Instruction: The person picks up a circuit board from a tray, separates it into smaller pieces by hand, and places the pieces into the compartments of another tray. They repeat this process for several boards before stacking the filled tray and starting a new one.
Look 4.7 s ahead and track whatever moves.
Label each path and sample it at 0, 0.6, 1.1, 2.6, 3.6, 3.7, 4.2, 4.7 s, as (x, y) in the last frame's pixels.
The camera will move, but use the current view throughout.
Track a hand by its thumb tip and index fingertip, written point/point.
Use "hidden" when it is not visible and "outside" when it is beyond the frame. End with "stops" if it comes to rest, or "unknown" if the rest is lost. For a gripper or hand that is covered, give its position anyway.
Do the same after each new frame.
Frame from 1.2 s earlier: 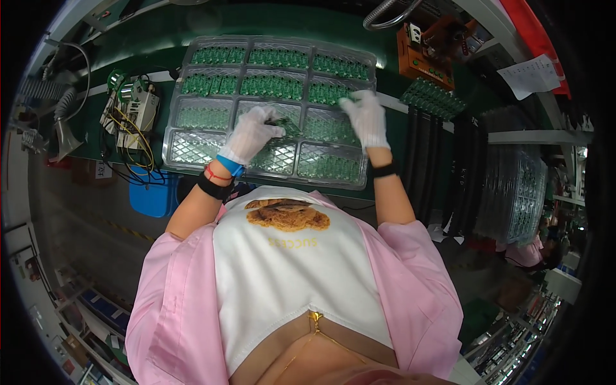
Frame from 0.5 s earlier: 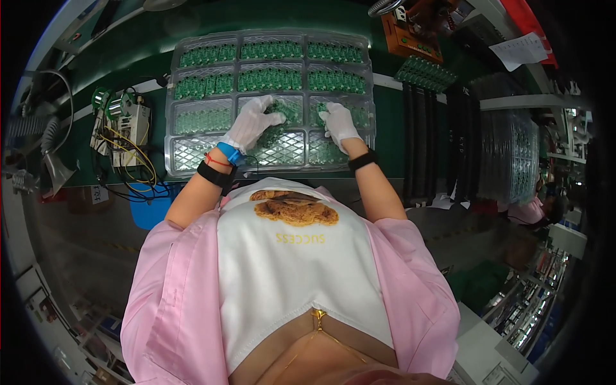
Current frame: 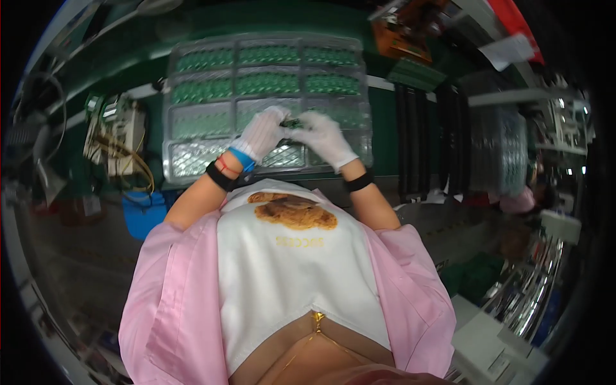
bunch of small green circuit boards: (290, 123) (274, 134) (277, 121) (280, 128) (275, 116) (276, 121) (270, 124) (300, 140)
left hand: (285, 131)/(279, 117) (279, 125)/(277, 120) (268, 127)/(263, 118) (282, 131)/(286, 111) (280, 116)/(277, 110) (276, 117)/(276, 113) (266, 115)/(269, 111) (293, 126)/(290, 126)
right hand: (297, 128)/(303, 123) (324, 120)/(321, 116) (317, 117)/(326, 112) (282, 132)/(294, 129) (339, 116)/(341, 114) (336, 109)/(340, 107) (315, 112)/(321, 107) (314, 128)/(304, 138)

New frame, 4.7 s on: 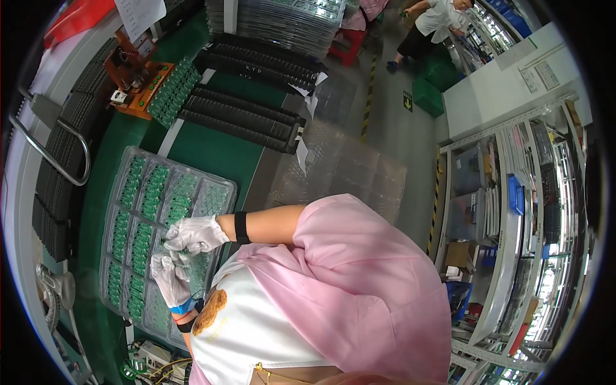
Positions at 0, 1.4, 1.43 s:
left hand: (167, 259)/(169, 258) (166, 247)/(167, 243) (166, 245)/(168, 242)
right hand: (169, 248)/(179, 253) (177, 187)/(180, 181) (178, 188)/(181, 182)

